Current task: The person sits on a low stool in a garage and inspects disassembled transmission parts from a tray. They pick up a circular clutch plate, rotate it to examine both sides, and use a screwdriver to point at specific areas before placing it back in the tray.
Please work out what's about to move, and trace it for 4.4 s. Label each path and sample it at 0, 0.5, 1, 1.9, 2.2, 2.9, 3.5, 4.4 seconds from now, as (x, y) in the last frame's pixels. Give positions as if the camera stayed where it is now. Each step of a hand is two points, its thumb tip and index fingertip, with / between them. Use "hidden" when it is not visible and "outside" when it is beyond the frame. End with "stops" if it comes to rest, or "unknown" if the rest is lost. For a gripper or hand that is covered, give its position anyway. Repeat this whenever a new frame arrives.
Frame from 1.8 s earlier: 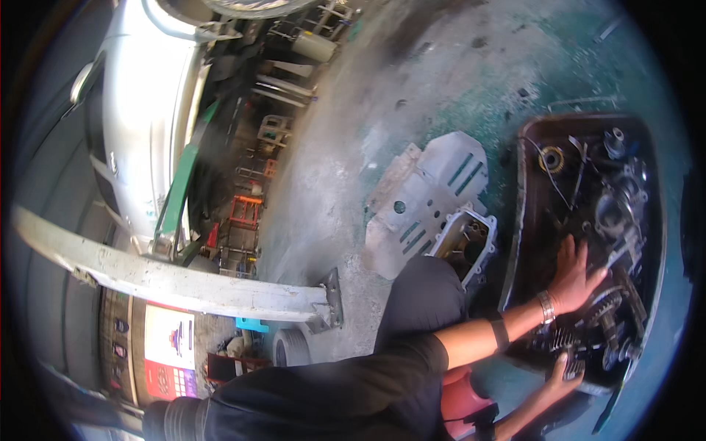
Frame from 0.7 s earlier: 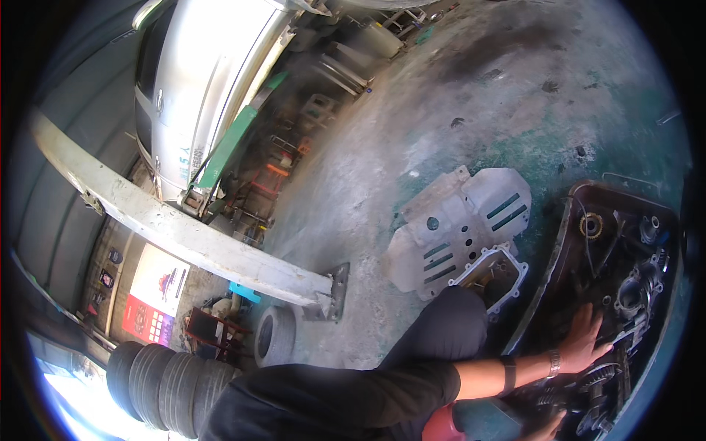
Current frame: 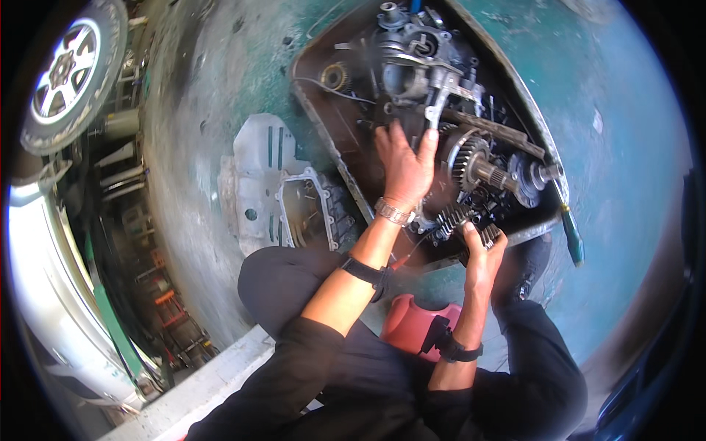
right hand: (469, 226)/(490, 227) (460, 229)/(499, 222) (461, 237)/(498, 218) (480, 210)/(501, 211) (466, 226)/(494, 220) (473, 224)/(496, 217) (482, 210)/(502, 214) (472, 225)/(506, 214)

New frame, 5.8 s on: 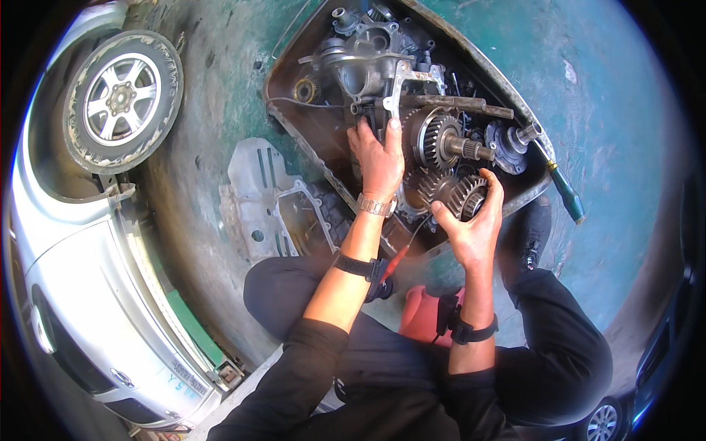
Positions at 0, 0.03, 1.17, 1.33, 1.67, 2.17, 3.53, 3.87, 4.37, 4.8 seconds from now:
helical gear cluster: (455, 193) (454, 192) (456, 194) (458, 197) (460, 189) (471, 180) (478, 188) (459, 197) (457, 198) (458, 207)
transmission housing with gear shaft: (388, 101) (388, 100) (389, 101) (392, 104) (413, 104) (418, 102) (428, 97) (414, 108) (400, 107) (401, 97)
left hand: (397, 121)/(363, 117) (397, 121)/(362, 118) (398, 121)/(361, 118) (399, 121)/(365, 118) (409, 122)/(371, 119) (417, 119)/(377, 118) (422, 118)/(384, 117) (413, 123)/(374, 121) (406, 125)/(369, 121) (405, 117)/(369, 115)
right hand: (440, 204)/(485, 171) (440, 205)/(484, 171) (441, 210)/(486, 170) (441, 216)/(487, 172) (460, 201)/(490, 165) (473, 181)/(491, 157) (479, 180)/(496, 169) (468, 199)/(480, 179) (459, 192)/(483, 178) (566, 215)/(526, 168)

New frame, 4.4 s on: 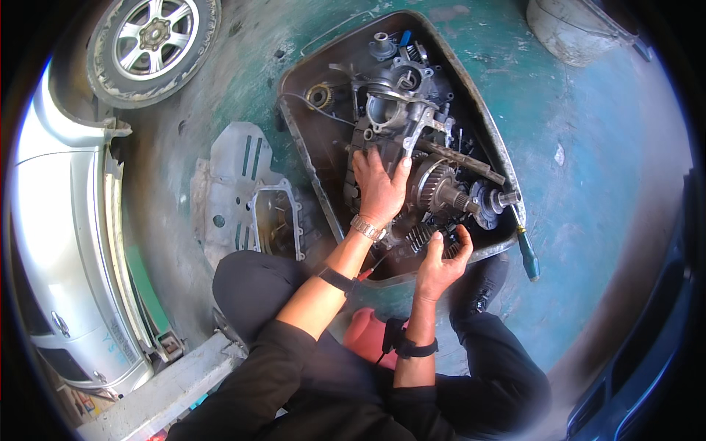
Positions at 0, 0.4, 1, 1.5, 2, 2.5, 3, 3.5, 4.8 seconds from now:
transmission housing with gear shaft: (397, 141) (401, 136) (380, 204) (372, 194) stops
left hand: (408, 163)/(372, 147) (408, 155)/(372, 141) (439, 141)/(413, 115) (285, 179)/(296, 132) (290, 138)/(305, 129) (257, 137)/(280, 129) (257, 138)/(285, 121) (264, 151)/(285, 127) (269, 156)/(283, 130)
right hand: (438, 235)/(461, 227) (526, 273)/(502, 228) (604, 263)/(596, 218) (553, 224)/(568, 201) (526, 184)/(543, 172) (510, 182)/(524, 176) (479, 192)/(488, 182) (456, 195)/(470, 184) (506, 211)/(514, 199)

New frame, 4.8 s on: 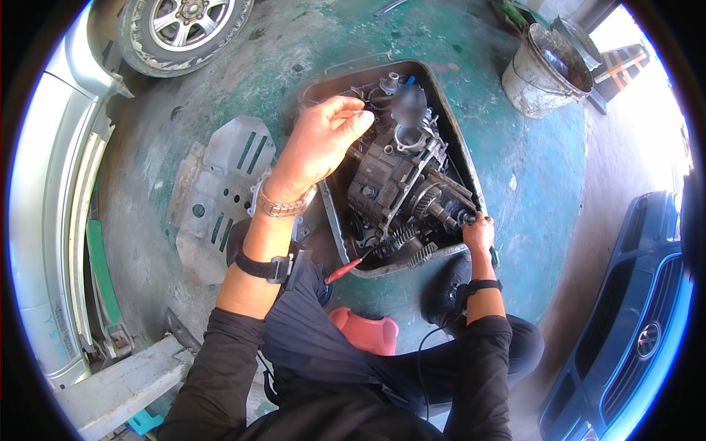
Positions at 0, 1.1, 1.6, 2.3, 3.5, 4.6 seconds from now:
round metal flange plate with tube: (466, 222) (446, 224) (465, 228) (485, 177) (439, 166) (447, 172)
left hand: (368, 117)/(366, 109) (371, 117)/(363, 108) (387, 117)/(380, 113) (413, 145)/(416, 170) (409, 159)/(412, 168) (409, 170)/(418, 167)
right hand: (470, 223)/(477, 214) (457, 230)/(460, 231) (478, 234)/(480, 242) (511, 211)/(503, 187) (464, 202)/(454, 193) (443, 215)/(443, 202)

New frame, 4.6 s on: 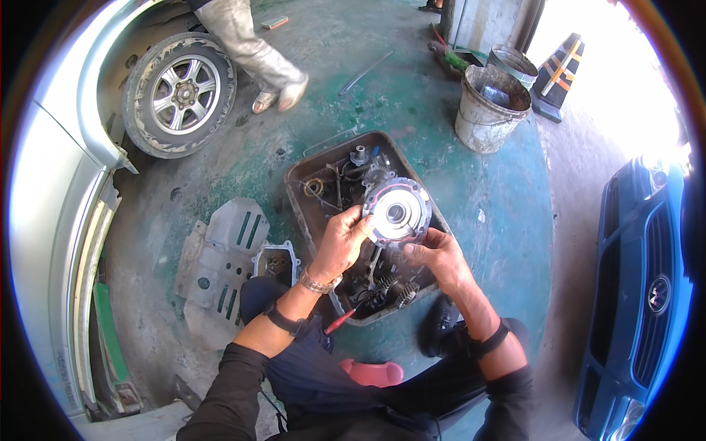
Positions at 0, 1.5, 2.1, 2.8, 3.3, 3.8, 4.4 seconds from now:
round metal flange plate with tube: (396, 213) (407, 218) (410, 219) (393, 215) (392, 213) (391, 214) (384, 213)
left hand: (371, 220)/(380, 216) (388, 235)/(392, 227) (392, 237)/(395, 231) (374, 220)/(380, 222) (371, 219)/(378, 222) (370, 216)/(376, 219) (359, 210)/(371, 213)
right hand: (405, 249)/(405, 240) (400, 245)/(404, 230) (404, 245)/(407, 231) (412, 244)/(415, 222) (421, 239)/(419, 222) (422, 243)/(417, 229) (420, 237)/(413, 228)

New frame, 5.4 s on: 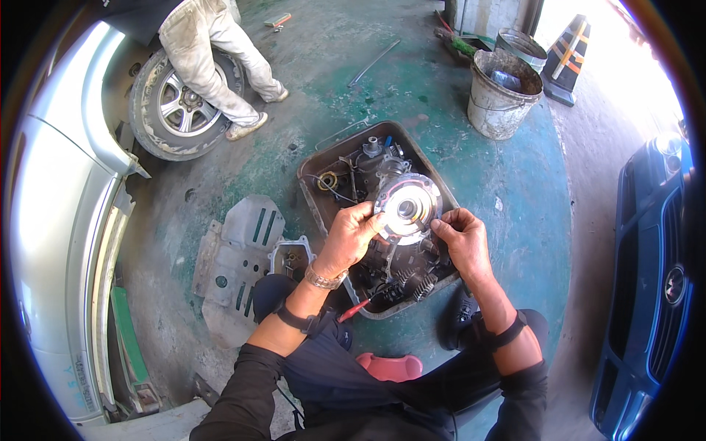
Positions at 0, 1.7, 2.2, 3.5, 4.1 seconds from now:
left hand: (385, 214)/(392, 216) (398, 230)/(399, 223) (397, 225)/(396, 218) (375, 206)/(386, 211) (376, 209)/(386, 214)
right hand: (434, 224)/(439, 223) (453, 214)/(450, 208) (450, 206)/(446, 211) (444, 218)/(443, 212) (426, 224)/(424, 224)

